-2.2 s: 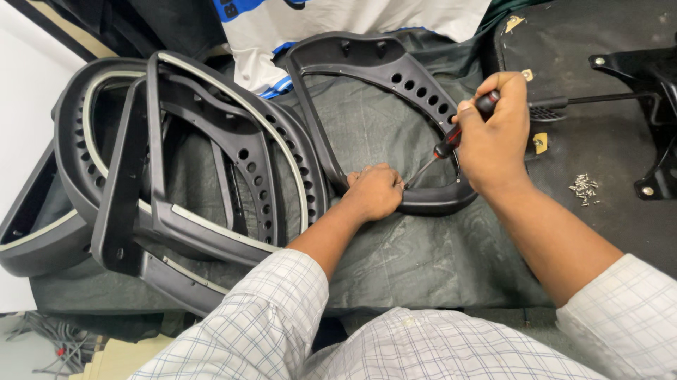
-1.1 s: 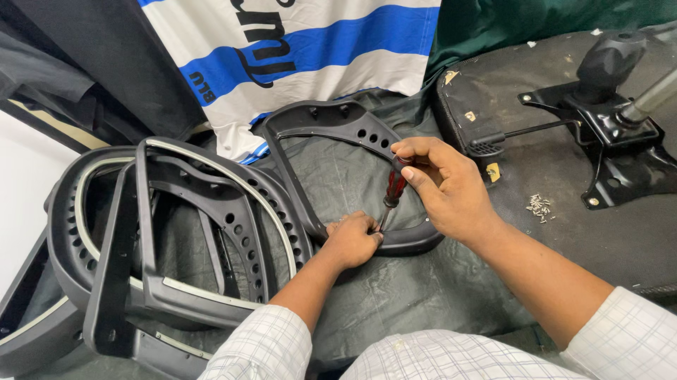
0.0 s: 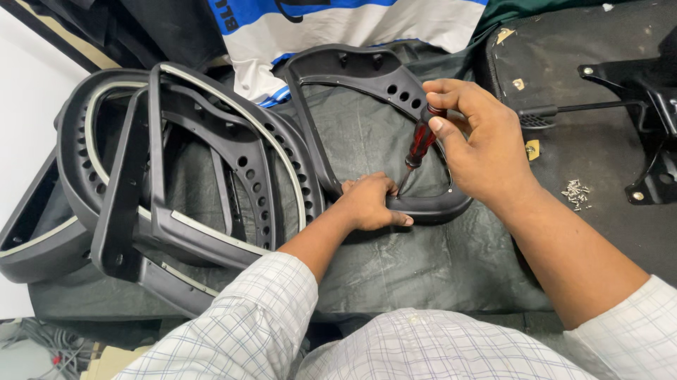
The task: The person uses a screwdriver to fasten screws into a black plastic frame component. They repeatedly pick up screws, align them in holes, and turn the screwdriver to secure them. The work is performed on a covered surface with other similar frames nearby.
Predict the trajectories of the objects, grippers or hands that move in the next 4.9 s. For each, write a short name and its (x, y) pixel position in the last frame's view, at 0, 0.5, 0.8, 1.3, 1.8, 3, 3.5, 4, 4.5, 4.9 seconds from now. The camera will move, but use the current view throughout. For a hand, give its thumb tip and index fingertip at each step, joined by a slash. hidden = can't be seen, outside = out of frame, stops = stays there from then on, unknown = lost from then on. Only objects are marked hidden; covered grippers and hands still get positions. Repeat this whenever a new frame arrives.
red and black screwdriver: (419, 147) (412, 152) (408, 155) (412, 166) (426, 166) (425, 149) stops
small silver screw: (397, 197) (395, 200) hidden hidden hidden (409, 195) (411, 195) (412, 194) stops
left hand: (409, 228)/(392, 198) (409, 231)/(390, 202) (405, 231)/(388, 202) (415, 230)/(396, 205) (417, 228)/(405, 204) stops
right hand: (437, 122)/(433, 103) (426, 132)/(424, 111) (412, 133)/(422, 115) (424, 138)/(434, 126) (433, 137)/(451, 134) (434, 126)/(436, 105) (441, 126)/(448, 108) (439, 121)/(448, 105) (430, 126)/(446, 110) (423, 130)/(438, 114)

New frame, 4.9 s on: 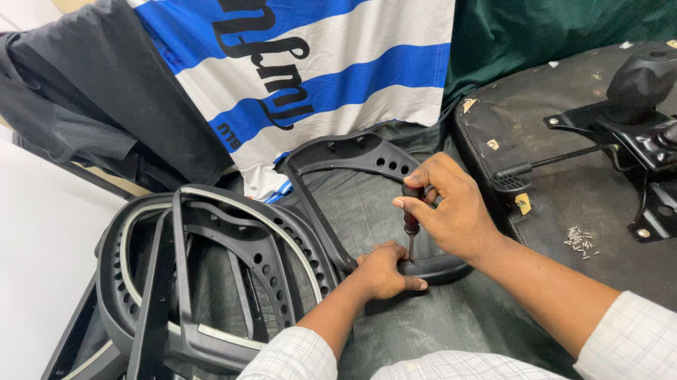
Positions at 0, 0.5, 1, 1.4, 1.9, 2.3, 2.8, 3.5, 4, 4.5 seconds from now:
red and black screwdriver: (411, 221) (411, 224) (409, 216) (409, 224) (407, 219) (410, 220) (408, 223) (402, 216) (400, 223) (389, 213)
right hand: (402, 202)/(413, 186) (400, 209)/(409, 190) (423, 196)/(404, 184) (417, 212)/(404, 194) (409, 202)/(400, 182) (413, 205)/(401, 178) (407, 210)/(402, 191) (395, 220)/(402, 197) (397, 211)/(397, 189) (385, 220)/(377, 185)

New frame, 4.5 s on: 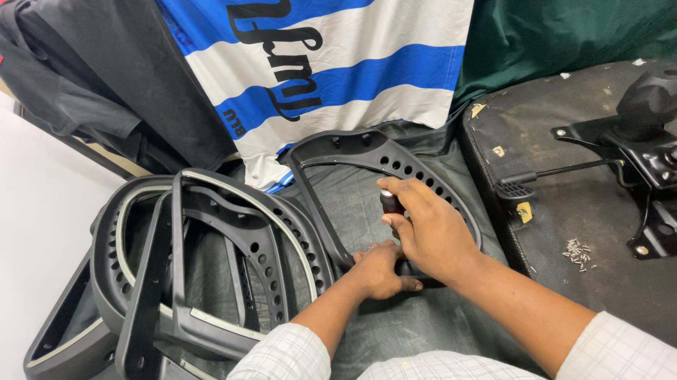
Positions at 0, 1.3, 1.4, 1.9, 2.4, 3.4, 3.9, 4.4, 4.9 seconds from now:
red and black screwdriver: (392, 211) (397, 218) (400, 223) (403, 218) (406, 217) (404, 218) (395, 228) (400, 217) (407, 219)
right hand: (387, 218)/(383, 182) (392, 201)/(382, 171) (396, 205)/(388, 181) (398, 209)/(399, 179) (407, 205)/(403, 183) (396, 197)/(397, 180) (393, 224)/(384, 208) (398, 212)/(391, 180) (403, 212)/(402, 184)

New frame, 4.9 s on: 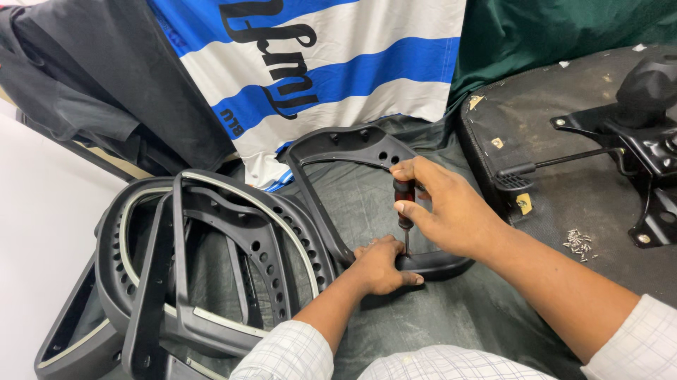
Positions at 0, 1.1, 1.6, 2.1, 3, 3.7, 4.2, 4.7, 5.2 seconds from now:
right hand: (401, 205)/(400, 177) (400, 208)/(388, 180) (390, 214)/(387, 187) (393, 207)/(394, 184) (395, 210)/(388, 187) (393, 199)/(393, 177) (391, 202)/(399, 184) (391, 200)/(390, 180) (388, 197)/(387, 176)

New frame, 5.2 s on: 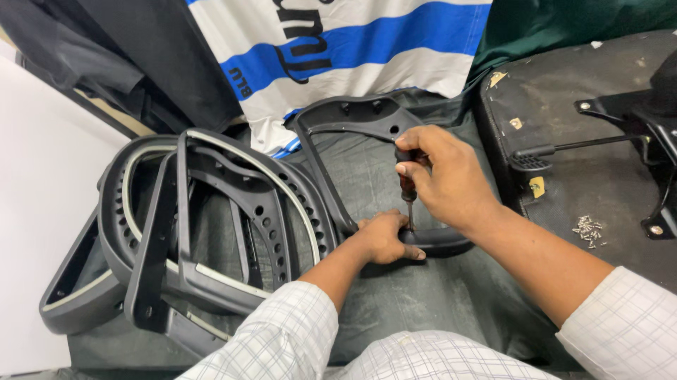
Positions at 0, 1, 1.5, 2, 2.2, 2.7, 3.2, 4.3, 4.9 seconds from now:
red and black screwdriver: (407, 187) (403, 192) (407, 194) (488, 258) (529, 313) (628, 338) (621, 338) (480, 278) (458, 280)
black plastic armrest frame: (383, 126) (379, 135) (378, 137) (382, 138) (388, 132) (388, 132) (388, 132) (371, 137) (377, 145)
small silver screw: hidden hidden hidden hidden hidden hidden (582, 247) (430, 220) (406, 228)
left hand: (422, 261)/(407, 233) (421, 264)/(406, 234) (418, 260)/(403, 230) (439, 257)/(437, 246) (479, 253)/(479, 247) (564, 283)/(574, 242) (561, 287)/(571, 243) (347, 229)/(324, 224) (360, 234)/(336, 234)
right hand: (403, 169)/(404, 147) (392, 175)/(409, 157) (394, 175)/(413, 152) (469, 195)/(460, 194) (483, 225)/(484, 237) (599, 248)/(600, 244) (585, 252)/(589, 248) (433, 223)/(433, 223) (409, 230)/(410, 231)

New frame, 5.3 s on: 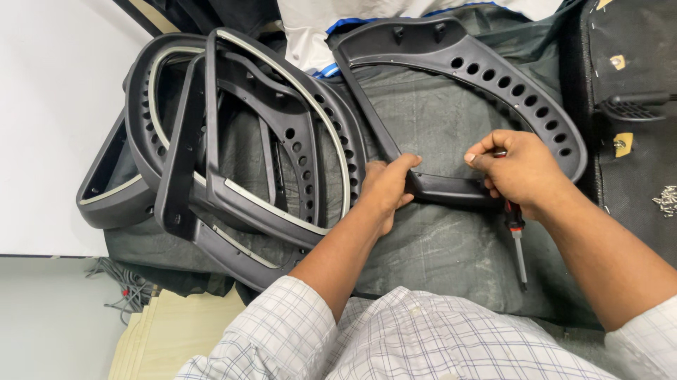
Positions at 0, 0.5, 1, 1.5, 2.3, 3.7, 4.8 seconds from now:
red and black screwdriver: (515, 223) (493, 208) (482, 203) (481, 199) (474, 199) (454, 117) (421, 134)
small silver screw: (468, 159) (428, 170) (417, 172) stops
left hand: (417, 156)/(402, 166) (406, 147)/(414, 167) (410, 151)/(410, 171) (411, 152)/(404, 173) (415, 157)/(405, 168) (420, 180)/(399, 173) (423, 184)/(402, 168)
right hand: (467, 160)/(470, 162) (431, 169)/(430, 167) (418, 169)/(419, 170) (415, 174)/(420, 172) (415, 161)/(417, 162) (466, 80)/(471, 58) (410, 127)/(422, 96)

